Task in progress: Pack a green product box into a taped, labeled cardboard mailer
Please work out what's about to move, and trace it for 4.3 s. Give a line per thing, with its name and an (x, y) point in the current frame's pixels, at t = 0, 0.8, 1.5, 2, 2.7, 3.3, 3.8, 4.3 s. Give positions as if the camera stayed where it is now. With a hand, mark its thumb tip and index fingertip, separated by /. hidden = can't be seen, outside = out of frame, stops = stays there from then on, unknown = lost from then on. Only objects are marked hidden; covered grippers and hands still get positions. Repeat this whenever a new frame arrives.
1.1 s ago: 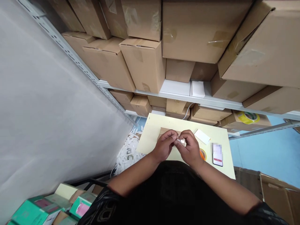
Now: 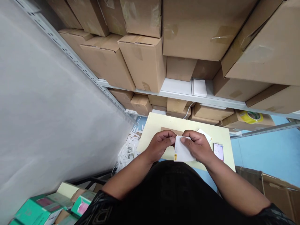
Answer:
white shipping label: (183, 150) (185, 157) (185, 158) (185, 157) (174, 140) (163, 137) (164, 136) (167, 137)
left hand: (177, 139)/(175, 141) (178, 143)/(176, 144) (178, 143)/(176, 146) (178, 143)/(176, 145) (175, 137)/(171, 141) (151, 137)/(151, 138) (117, 145)/(117, 146) (113, 143)/(111, 144)
right hand: (181, 138)/(182, 143) (178, 144)/(183, 149) (178, 146)/(182, 150) (177, 146)/(182, 150) (174, 141)/(175, 142) (176, 136)/(175, 139) (169, 136)/(169, 139) (172, 136)/(173, 138)

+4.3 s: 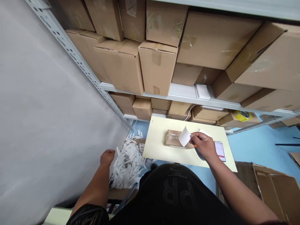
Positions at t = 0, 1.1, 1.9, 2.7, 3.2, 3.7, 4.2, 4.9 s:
white shipping label: (185, 137) (203, 138) (192, 139) (179, 137) (179, 138) (179, 138) (183, 137) (251, 162)
small taped cardboard mailer: (178, 139) (178, 139) (178, 139) (178, 139) (178, 139) (178, 138) (182, 137) (248, 161)
left hand: (117, 150)/(116, 152) (199, 150)/(199, 152) (185, 143)/(183, 145) (173, 139)/(171, 142) (172, 139)/(169, 140) (169, 140)/(168, 137) (170, 137)/(170, 133) (236, 158)/(230, 150)
right hand: (191, 135)/(190, 137) (209, 139)/(206, 142) (201, 139)/(202, 144) (187, 136)/(187, 137) (187, 138)/(186, 133) (193, 141)/(190, 141) (197, 144)/(194, 142) (280, 182)/(262, 171)

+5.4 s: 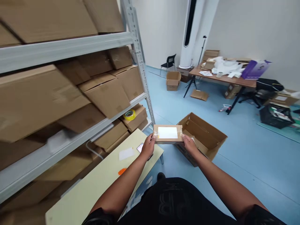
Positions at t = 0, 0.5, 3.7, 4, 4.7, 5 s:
white shipping label: (168, 133) (192, 119) hidden hidden hidden hidden
small taped cardboard mailer: (168, 134) (192, 119) hidden hidden hidden hidden
left hand: (153, 136)/(155, 133) (181, 115)/(183, 116) (149, 204)/(152, 202) outside outside unknown
right hand: (182, 135)/(179, 135) (204, 126)/(201, 128) (184, 175)/(186, 177) unknown

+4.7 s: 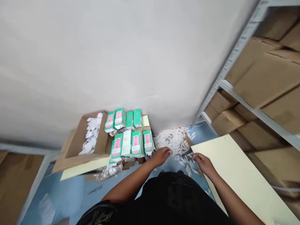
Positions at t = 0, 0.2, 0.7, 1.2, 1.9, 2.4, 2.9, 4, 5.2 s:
green product box with pink picture: (120, 117) (120, 117) (120, 117) (115, 117) (116, 119) (123, 119) (169, 139) (258, 178) (252, 176)
left hand: (171, 151)/(171, 153) (159, 147)/(160, 146) (121, 136)/(119, 133) (116, 125)/(117, 123) (111, 121)/(114, 121) (123, 119)/(124, 118) (168, 137)/(167, 133) (247, 179)/(242, 173) (244, 171)/(249, 167)
right hand: (194, 155)/(191, 156) (180, 146)/(179, 148) (143, 138)/(144, 139) (119, 124)/(121, 125) (119, 119)/(120, 122) (122, 123)/(126, 122) (174, 132)/(171, 134) (241, 173)/(253, 181) (251, 179)/(254, 174)

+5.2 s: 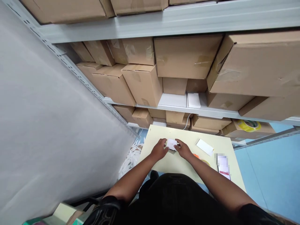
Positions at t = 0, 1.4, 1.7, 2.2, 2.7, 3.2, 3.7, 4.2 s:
mint green bottle: hidden hidden hidden hidden (171, 144) (173, 144) (172, 142) (166, 127)
left hand: (167, 147)/(167, 141) (170, 133)/(170, 133) (170, 137)/(173, 136) (172, 142)/(172, 139) (164, 141)/(166, 136) (172, 148)/(171, 141) (172, 146)/(170, 140) (158, 125)/(155, 123)
right hand: (175, 145)/(174, 139) (173, 149)/(176, 138) (172, 145)/(173, 141) (172, 146)/(174, 143) (178, 146)/(176, 142) (171, 152)/(175, 141) (172, 151)/(172, 141) (168, 150)/(172, 138)

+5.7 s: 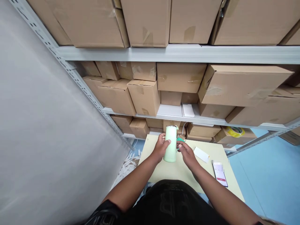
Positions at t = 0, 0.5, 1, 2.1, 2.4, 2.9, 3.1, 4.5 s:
mint green bottle: (171, 144) (185, 143) (188, 145) (166, 150) (170, 146) (172, 143) (173, 143) (181, 149)
left hand: (171, 139)/(169, 135) (187, 152)/(181, 146) (190, 153)/(186, 148) (159, 155)/(169, 151) (168, 156)/(171, 145) (168, 148)/(173, 144) (168, 147)/(172, 142) unknown
right hand: (178, 144)/(174, 142) (188, 138)/(187, 131) (193, 138)/(188, 132) (167, 140)/(164, 136) (170, 137)/(170, 133) (174, 135)/(171, 133) (173, 136)/(172, 133) (182, 144)/(186, 132)

